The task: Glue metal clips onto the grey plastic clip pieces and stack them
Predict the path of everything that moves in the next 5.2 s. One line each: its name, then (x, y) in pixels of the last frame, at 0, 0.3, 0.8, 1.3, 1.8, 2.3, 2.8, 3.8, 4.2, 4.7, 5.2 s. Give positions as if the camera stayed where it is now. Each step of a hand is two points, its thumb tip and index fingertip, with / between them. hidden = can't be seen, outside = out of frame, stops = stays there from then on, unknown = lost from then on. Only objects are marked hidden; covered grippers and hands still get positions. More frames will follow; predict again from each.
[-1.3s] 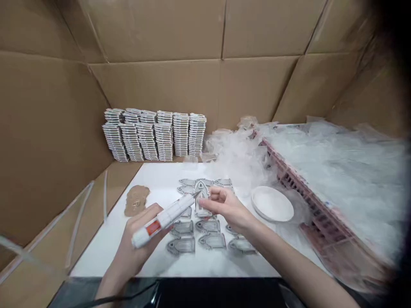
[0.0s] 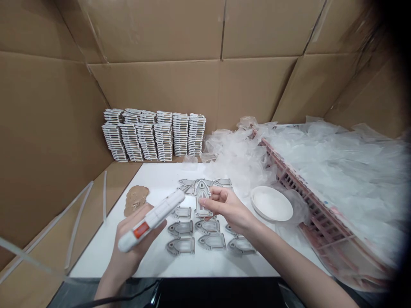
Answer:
white hot glue gun: (153, 220) (158, 224) (157, 232) (161, 230) (162, 228) (161, 229) (160, 230) (157, 230) (155, 231) (151, 244) (125, 275)
grey plastic clip piece: (203, 198) (205, 194) (205, 193) (204, 194) (204, 195) (205, 194) (205, 193) (199, 193) (198, 193) (194, 192) (179, 201)
left hand: (163, 219)/(151, 231) (162, 230)/(152, 239) (166, 234)/(156, 244) (168, 232)/(159, 239) (169, 231)/(159, 240) (170, 231)/(160, 239) (169, 232)/(161, 238) (165, 233)/(156, 240) (164, 235)/(154, 242) (159, 252)/(144, 256) (130, 292)/(119, 290)
right hand: (199, 202)/(214, 204) (203, 197)/(215, 197) (203, 198)/(214, 200) (203, 200)/(213, 200) (202, 202)/(211, 201) (202, 201)/(212, 201) (202, 200)/(219, 201) (198, 199)/(212, 201) (197, 199)/(209, 199) (194, 196)/(205, 197) (183, 201)/(180, 195)

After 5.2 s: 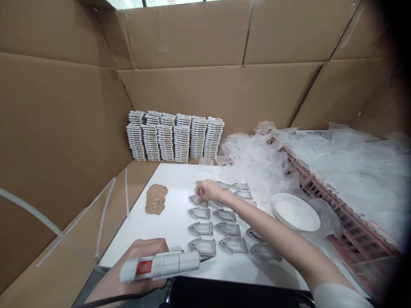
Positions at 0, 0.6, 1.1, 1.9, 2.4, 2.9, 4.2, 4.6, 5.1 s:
white hot glue gun: (162, 265) (179, 256) (185, 261) (186, 265) (178, 241) (195, 219) (198, 217) (190, 214) (197, 243)
grey plastic clip piece: (217, 203) (222, 200) (223, 202) (225, 201) (226, 196) (235, 197) (233, 197) (237, 195) (244, 189)
left hand: (170, 281)/(156, 279) (185, 270)/(172, 266) (193, 279)/(177, 273) (194, 280)/(177, 278) (187, 247)/(176, 253) (200, 223)/(193, 231) (202, 220)/(192, 230) (198, 219)/(192, 228) (204, 250)/(189, 253)
right hand: (201, 201)/(198, 195) (226, 203)/(224, 196) (227, 205)/(224, 196) (228, 204)/(225, 197) (225, 198)/(227, 196) (235, 196)/(238, 194) (234, 195)/(237, 196) (237, 193)/(240, 196) (244, 190)/(246, 191)

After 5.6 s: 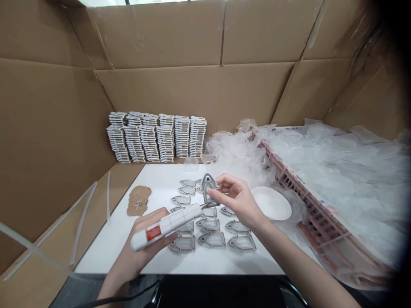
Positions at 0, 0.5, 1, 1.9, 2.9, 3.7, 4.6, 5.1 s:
white hot glue gun: (168, 225) (170, 224) (168, 224) (172, 254) (170, 260) (163, 235) (171, 220) (173, 220)
grey plastic clip piece: (210, 190) (210, 191) (211, 190) (208, 185) (200, 201) stops
grey plastic clip piece: hidden hidden hidden (223, 201) (227, 199) (221, 190) (204, 199) (206, 197)
left hand: (175, 228)/(163, 238) (175, 228)/(162, 238) (175, 227)/(161, 237) (176, 265)/(160, 263) (174, 273)/(160, 269) (169, 241)/(161, 246) (172, 225)/(165, 233) (176, 222)/(166, 232)
right hand: (209, 191)/(213, 190) (208, 195)/(212, 191) (209, 192)/(214, 190) (207, 186)/(210, 184) (229, 202)/(225, 198) (214, 188)/(220, 191) (202, 198)/(200, 193) (204, 195)/(201, 191)

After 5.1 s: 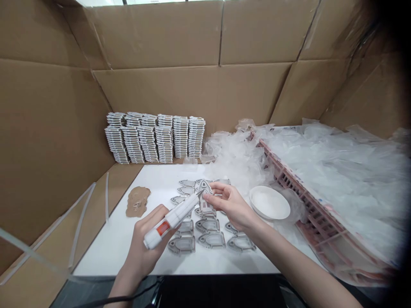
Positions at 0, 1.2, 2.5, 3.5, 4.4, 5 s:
white hot glue gun: (173, 220) (173, 220) (167, 228) (169, 226) (167, 223) (165, 248)
grey plastic clip piece: (205, 197) (206, 196) (209, 193) (209, 193) (211, 190) (222, 190)
left hand: (175, 222)/(166, 233) (176, 222)/(165, 234) (173, 233)/(162, 241) (175, 230)/(160, 240) (176, 231)/(172, 235) (170, 257)/(153, 259)
right hand: (203, 195)/(201, 191) (203, 196)/(202, 191) (208, 195)/(205, 185) (208, 196)/(205, 185) (210, 190)/(208, 181) (226, 191)/(221, 188)

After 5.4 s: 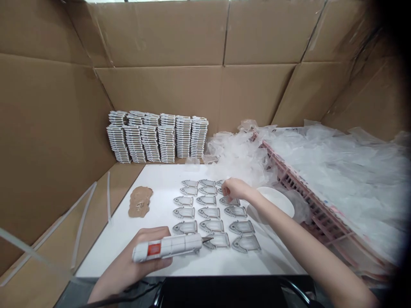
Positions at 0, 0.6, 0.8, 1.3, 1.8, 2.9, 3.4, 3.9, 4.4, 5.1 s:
white hot glue gun: (169, 247) (171, 244) (168, 238) (171, 219) (173, 222) (175, 222) (159, 222) (167, 239) (172, 228) (174, 227)
grey plastic clip piece: (222, 191) (225, 189) (223, 186) (210, 195) (210, 197) (211, 196) (213, 196) stops
left hand: (173, 255)/(157, 256) (176, 253)/(160, 255) (175, 245)/(163, 251) (178, 222)/(169, 231) (178, 225)/(168, 235) (180, 224)/(167, 236) (169, 222)/(162, 233) (177, 244)/(168, 251) (179, 234)/(169, 242) (181, 231)/(167, 241)
right hand: (231, 201)/(226, 197) (229, 192)/(225, 186) (220, 186)/(221, 186) (209, 195)/(212, 190) (208, 197)/(214, 194) (209, 195)/(216, 194) (212, 194)/(217, 193) (216, 193)/(218, 189) (215, 196)/(214, 191) (215, 197)/(214, 191)

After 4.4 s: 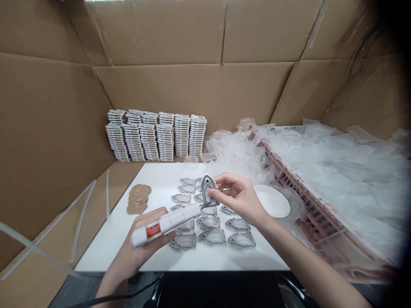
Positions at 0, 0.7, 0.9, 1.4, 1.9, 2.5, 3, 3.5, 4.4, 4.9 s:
white hot glue gun: (168, 223) (169, 223) (169, 223) (169, 222) (166, 223) (165, 222) (167, 252) (160, 254) (154, 232) (166, 218)
grey plastic clip piece: (209, 190) (209, 191) (209, 191) (210, 190) (209, 190) (211, 187) (221, 180) (224, 190) hidden hidden
left hand: (174, 229)/(164, 237) (176, 226)/(162, 236) (176, 227)/(163, 236) (176, 229)/(169, 233) (176, 230)/(172, 232) (176, 228)/(173, 229) (174, 265)/(159, 261) (166, 267)/(151, 262) (163, 236)/(151, 243) (171, 220)/(162, 231)
right hand: (209, 193)/(209, 188) (208, 194)/(208, 188) (209, 194)/(209, 188) (209, 195)/(210, 188) (208, 193)/(209, 187) (210, 189)/(211, 185) (221, 179)/(219, 179) (220, 184)/(216, 184) (204, 184)/(207, 185) (201, 194)/(207, 195)

